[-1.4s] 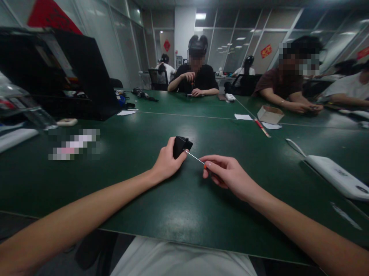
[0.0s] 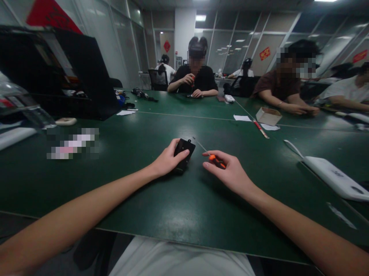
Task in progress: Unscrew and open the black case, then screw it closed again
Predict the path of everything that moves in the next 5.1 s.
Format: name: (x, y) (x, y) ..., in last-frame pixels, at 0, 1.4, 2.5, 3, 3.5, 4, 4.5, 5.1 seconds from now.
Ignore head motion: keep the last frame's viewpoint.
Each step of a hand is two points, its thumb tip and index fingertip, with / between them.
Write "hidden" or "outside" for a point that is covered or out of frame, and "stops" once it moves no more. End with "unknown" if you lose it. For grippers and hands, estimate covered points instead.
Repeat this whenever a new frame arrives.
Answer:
black case body with green circuit board: (183, 156) (184, 155) (170, 144) (172, 145) (171, 143) (171, 143) (175, 146) (170, 143)
black case cover: (186, 156) (188, 151) (174, 142) (177, 143) (176, 141) (175, 141) (179, 144) (175, 140)
orange and black screwdriver: (212, 157) (208, 175) (207, 162) (208, 165) (204, 165) (204, 173) stops
left hand: (190, 151)/(187, 147) (193, 160)/(197, 154) (179, 144)/(183, 143) (182, 147)/(184, 146) (181, 146)/(183, 144) (180, 144)/(182, 143) (184, 148)/(187, 147) (180, 142)/(183, 142)
right hand: (204, 163)/(202, 155) (199, 159)/(196, 168) (210, 167)/(203, 159) (207, 168)/(201, 166) (206, 169)/(200, 163) (200, 166)/(192, 170) (194, 168)/(189, 172) (196, 165)/(192, 172)

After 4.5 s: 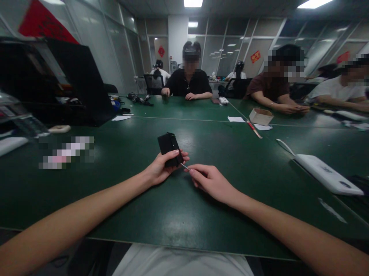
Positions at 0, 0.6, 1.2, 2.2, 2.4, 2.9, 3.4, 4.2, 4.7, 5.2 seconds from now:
black case body with green circuit board: (170, 150) (165, 146) (171, 154) (173, 155) (174, 157) (178, 158) (177, 159) (176, 159) stops
black case cover: (174, 147) (170, 144) (176, 151) (177, 153) (177, 154) (182, 157) (183, 158) (180, 157) (180, 156) (184, 154)
orange and black screwdriver: (195, 175) (196, 173) (193, 171) (195, 166) (193, 166) (195, 162) (195, 162) (197, 161) (203, 159) (205, 161)
left hand: (179, 151)/(182, 150) (175, 145)/(177, 145) (184, 155)/(187, 152) (172, 143)/(181, 147) (166, 140)/(182, 145) (177, 146)/(183, 146) (180, 149)/(181, 149) (178, 148)/(184, 153) (180, 150)/(181, 150) (180, 152)/(184, 148)
right hand: (189, 171)/(185, 175) (191, 167)/(188, 175) (188, 167)/(191, 165) (194, 170)/(185, 159) (195, 171)/(184, 159) (198, 166)/(188, 152) (193, 165)/(185, 151) (196, 161)/(189, 150) (195, 162)/(193, 150) (185, 158)/(183, 141)

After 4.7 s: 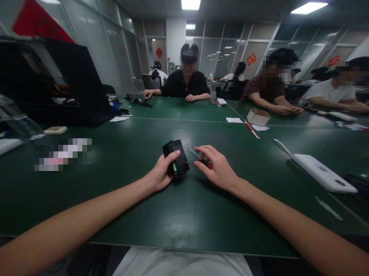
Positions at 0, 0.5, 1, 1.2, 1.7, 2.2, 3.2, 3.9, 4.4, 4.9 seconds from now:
black case body with green circuit board: (174, 159) (175, 160) (174, 155) (177, 156) (177, 156) (179, 155) (177, 159) (180, 158) (183, 153) (182, 154)
black case cover: (180, 156) (185, 155) (200, 147) (198, 150) (190, 157) (189, 156) (180, 159) (181, 157) (184, 152) (182, 152)
left hand: (181, 150)/(181, 151) (181, 153)/(184, 148) (175, 145)/(187, 150) (179, 150)/(187, 152) (183, 156)/(180, 148) (187, 162)/(179, 142) (180, 151)/(182, 148) (185, 155)/(188, 152) (188, 163)/(192, 157) (185, 157)/(190, 157)
right hand: (195, 163)/(193, 150) (185, 159)/(183, 142) (204, 145)/(195, 144) (203, 145)/(192, 148) (191, 158)/(186, 151) (187, 161)/(189, 153) (180, 167)/(183, 160) (182, 166)/(179, 162) (183, 161)/(180, 159) (183, 166)/(181, 159)

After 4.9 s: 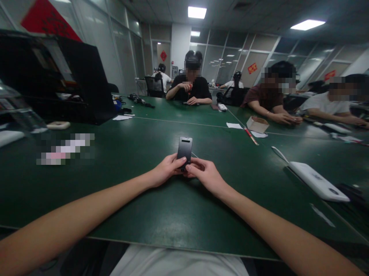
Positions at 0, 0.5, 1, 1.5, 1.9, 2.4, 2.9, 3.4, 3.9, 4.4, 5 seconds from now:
black case body with green circuit board: (184, 156) (181, 158) (182, 153) (179, 148) (172, 143) (177, 137) (179, 138) stops
black case cover: (184, 153) (182, 157) (182, 152) (179, 148) (172, 143) (177, 136) (179, 138) stops
orange and black screwdriver: (210, 166) (210, 166) (207, 163) (205, 161) (203, 160) (213, 144) (207, 145) (207, 144) (207, 146) (206, 146) (204, 148)
left hand: (187, 159)/(192, 159) (187, 158)/(190, 157) (189, 170)/(192, 156) (185, 163)/(187, 154) (180, 151)/(180, 149) (184, 143)/(184, 142) (186, 146)/(185, 145) (187, 147)/(184, 146) stops
right hand: (185, 167)/(182, 160) (183, 170)/(181, 161) (184, 168)/(180, 157) (188, 159)/(181, 151) (204, 169)/(202, 156) (217, 140)/(217, 137) (219, 150)/(220, 139) (220, 156)/(220, 144) (219, 157)/(219, 143) (218, 159)/(217, 146) (215, 160)/(211, 153)

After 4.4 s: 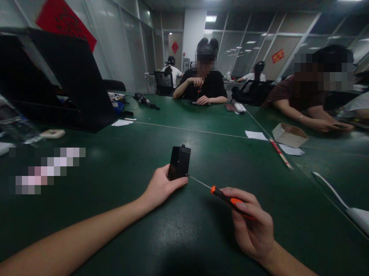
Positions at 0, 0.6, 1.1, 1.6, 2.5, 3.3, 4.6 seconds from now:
orange and black screwdriver: (217, 192) (214, 194) (214, 189) (213, 190) (215, 190) (212, 187) (211, 199)
right hand: (236, 209)/(237, 203) (230, 211)/(225, 207) (228, 195)/(223, 183) (226, 198)/(222, 185) (222, 191)/(220, 183) (215, 188)/(212, 187) (210, 198)/(203, 194)

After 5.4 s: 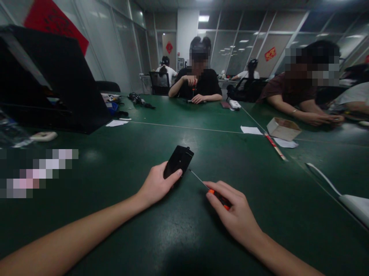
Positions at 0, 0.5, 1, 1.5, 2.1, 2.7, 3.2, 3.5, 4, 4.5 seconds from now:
black case body with green circuit board: (178, 164) (180, 167) (179, 168) (180, 170) (179, 170) (180, 170) (191, 199) (191, 199) (191, 194) (182, 180)
black case cover: (181, 164) (187, 167) (186, 169) (187, 171) (187, 172) (186, 172) (194, 199) (194, 199) (194, 194) (185, 180)
orange and black screwdriver: (212, 192) (209, 192) (208, 196) (209, 196) (208, 197) (210, 195) (217, 185) (215, 185) (215, 184) (206, 198)
left hand: (182, 170)/(178, 175) (185, 176)/(181, 176) (183, 177)/(181, 172) (181, 179)/(180, 176) (185, 177)/(182, 176) (184, 176)/(182, 172) (198, 198)/(202, 183) (199, 195)/(205, 187) (195, 195)/(198, 178) (187, 181)/(184, 163)
right hand: (207, 193)/(199, 185) (209, 194)/(199, 183) (208, 197)/(198, 186) (208, 198)/(198, 187) (208, 199)/(198, 189) (209, 197)/(200, 188) (208, 185)/(201, 185) (207, 186)/(202, 190) (212, 182)/(202, 179) (208, 201)/(195, 188)

